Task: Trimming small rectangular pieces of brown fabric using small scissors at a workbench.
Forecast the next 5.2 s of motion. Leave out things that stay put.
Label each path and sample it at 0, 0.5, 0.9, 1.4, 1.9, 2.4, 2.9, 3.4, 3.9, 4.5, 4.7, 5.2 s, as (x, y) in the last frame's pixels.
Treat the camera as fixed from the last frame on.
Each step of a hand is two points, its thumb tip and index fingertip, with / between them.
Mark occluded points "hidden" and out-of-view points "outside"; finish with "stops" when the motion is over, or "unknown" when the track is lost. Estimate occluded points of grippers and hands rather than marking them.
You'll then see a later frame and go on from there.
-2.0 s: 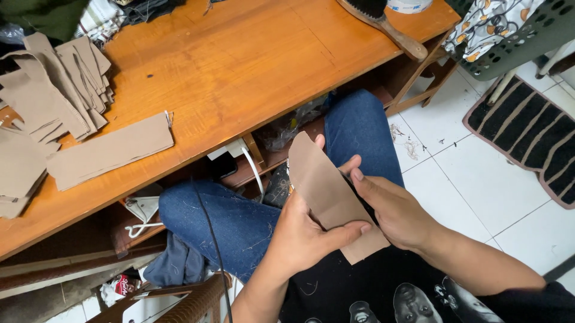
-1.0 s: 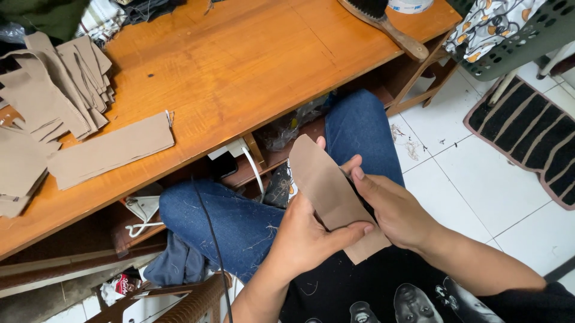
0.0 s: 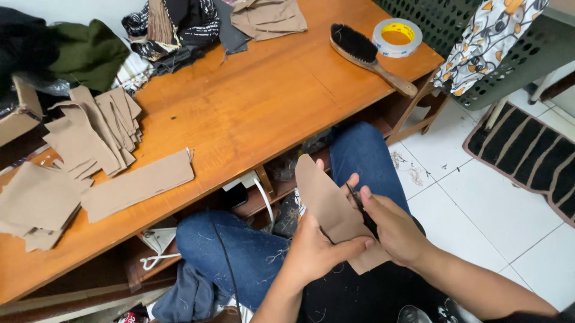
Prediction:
brown fabric piece: (340, 214) (320, 214) (326, 228) (329, 225) (324, 223) (326, 223) (325, 221) (325, 222) (327, 221) (326, 221) (327, 220) (336, 224)
small black scissors: (362, 208) (359, 209) (365, 215) (372, 228) (373, 236) (372, 234) (371, 234) (371, 235) (370, 235) (366, 233) (370, 234) (373, 232)
left hand: (371, 240)/(318, 162) (301, 201)/(301, 160) (320, 217)/(302, 166) (343, 230)/(332, 191) (341, 227)/(332, 200) (340, 228)/(334, 204) (340, 226)/(334, 205) (342, 226)/(331, 204) (342, 225)/(332, 202) (342, 227)/(331, 200) (344, 228)/(332, 201) (354, 232)/(343, 198)
right hand: (363, 187)/(329, 206) (339, 211)/(345, 222) (344, 223)/(349, 226) (370, 209)/(345, 229) (364, 212)/(352, 244) (365, 211)/(359, 245) (364, 211)/(352, 245) (362, 212)/(345, 244) (362, 211)/(352, 249) (360, 210)/(352, 249) (361, 209)/(346, 245) (365, 205)/(354, 243)

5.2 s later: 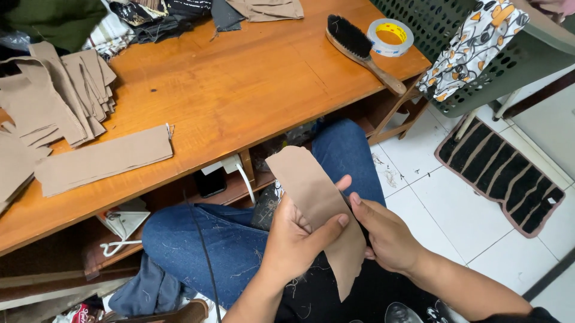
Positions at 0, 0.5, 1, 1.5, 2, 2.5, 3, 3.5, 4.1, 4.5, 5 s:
brown fabric piece: (325, 210) (325, 210) (326, 210) (327, 212) (332, 216) (333, 215) (336, 216) (343, 220) (345, 223) stops
left hand: (343, 218)/(334, 184) (343, 220)/(331, 184) (344, 221)/(335, 183) (345, 221)/(331, 177) (350, 228)/(337, 182) (352, 227)/(341, 182) (355, 226)/(343, 183) (339, 203)/(344, 175) (344, 206)/(348, 175) (346, 206)/(350, 173) (342, 201)/(354, 169)
right hand: (352, 194)/(338, 233) (351, 194)/(333, 231) (352, 194)/(331, 233) (353, 194)/(330, 229) (354, 192)/(338, 223) (354, 190)/(332, 223) (356, 190)/(317, 210) (358, 188)/(354, 226) (359, 185)/(321, 208) (360, 184)/(316, 201) (362, 183)/(324, 196)

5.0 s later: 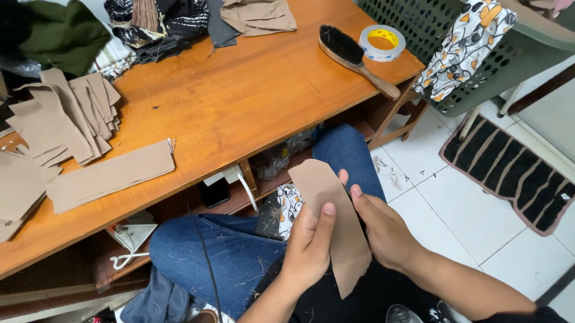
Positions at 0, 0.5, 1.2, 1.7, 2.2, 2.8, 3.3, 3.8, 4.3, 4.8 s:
brown fabric piece: (341, 226) (344, 223) (343, 223) (346, 221) (347, 220) (334, 217) (324, 224) (317, 215) (306, 209) (317, 216)
small black scissors: (359, 220) (360, 217) (361, 218) (362, 215) (362, 214) (356, 212) (348, 221) (344, 215) (357, 211) (357, 192)
left hand: (332, 206)/(343, 174) (335, 206)/(342, 175) (335, 208)/(343, 176) (337, 208)/(344, 184) (340, 208)/(347, 188) (330, 200)/(335, 170) (230, 173)/(272, 158) (311, 195)/(296, 153) (304, 195)/(316, 188) (314, 206)/(320, 226)
right hand: (354, 188)/(319, 202) (355, 183)/(319, 190) (355, 185)/(317, 196) (357, 180)/(326, 204) (357, 178)/(321, 188) (341, 215)/(337, 218) (331, 226)/(325, 221) (326, 220)/(326, 215) (345, 213)/(346, 224) (329, 199)/(337, 205)

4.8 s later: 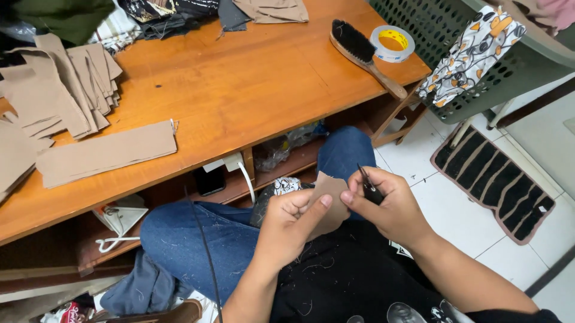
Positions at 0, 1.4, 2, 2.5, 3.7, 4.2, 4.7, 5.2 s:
brown fabric piece: (329, 208) (330, 219) (331, 220) (331, 220) (329, 230) stops
small black scissors: (370, 187) (358, 214) stops
left hand: (328, 198)/(331, 219) (339, 200)/(343, 190) (341, 201)/(345, 194) (340, 201)/(345, 193) (339, 204)/(347, 195) (339, 205)/(347, 196) (340, 206)/(347, 201) (336, 201)/(344, 195)
right hand: (341, 192)/(349, 198) (362, 191)/(354, 220) (363, 192)/(356, 223) (364, 193)/(359, 224) (361, 193)/(360, 226) (362, 196)/(360, 228) (364, 198)/(364, 231) (364, 199)/(365, 233)

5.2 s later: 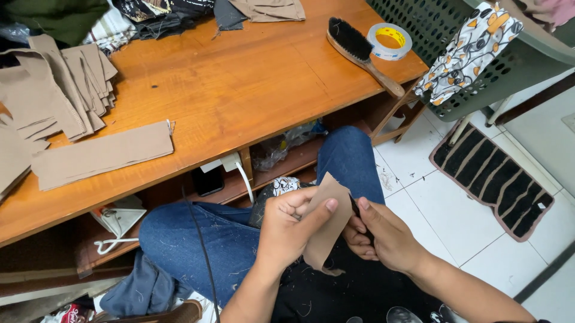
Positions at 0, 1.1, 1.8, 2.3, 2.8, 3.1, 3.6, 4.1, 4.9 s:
brown fabric piece: (327, 226) (326, 236) (327, 237) (329, 237) stops
left hand: (333, 201)/(342, 194) (336, 206)/(344, 204) (337, 208)/(344, 209) (339, 210)/(344, 211) (344, 215)/(352, 210) (345, 214)/(352, 213) (344, 214)/(350, 214) (337, 208)/(342, 195) (338, 208)/(342, 195)

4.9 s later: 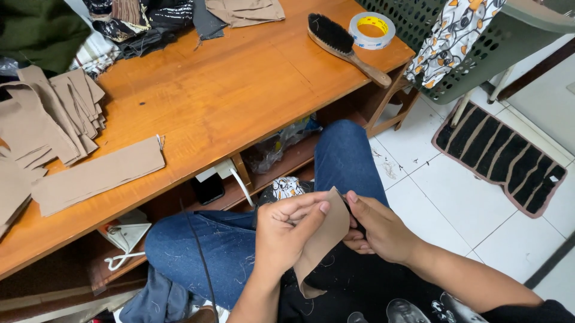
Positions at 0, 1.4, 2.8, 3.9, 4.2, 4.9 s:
brown fabric piece: (323, 237) (321, 240) (322, 241) (317, 189) (304, 195) (291, 183)
small black scissors: (349, 210) (348, 209) (346, 207) (360, 189) (349, 197) (354, 188)
left hand: (325, 206)/(329, 193) (327, 209)/(332, 197) (328, 210)/(334, 198) (317, 187)/(299, 213) (289, 173)/(293, 171) (300, 184)/(273, 145)
right hand: (349, 192)/(353, 226) (347, 194)/(352, 227) (347, 194)/(354, 229) (339, 201)/(337, 196) (322, 212)/(324, 198) (334, 203)/(332, 197)

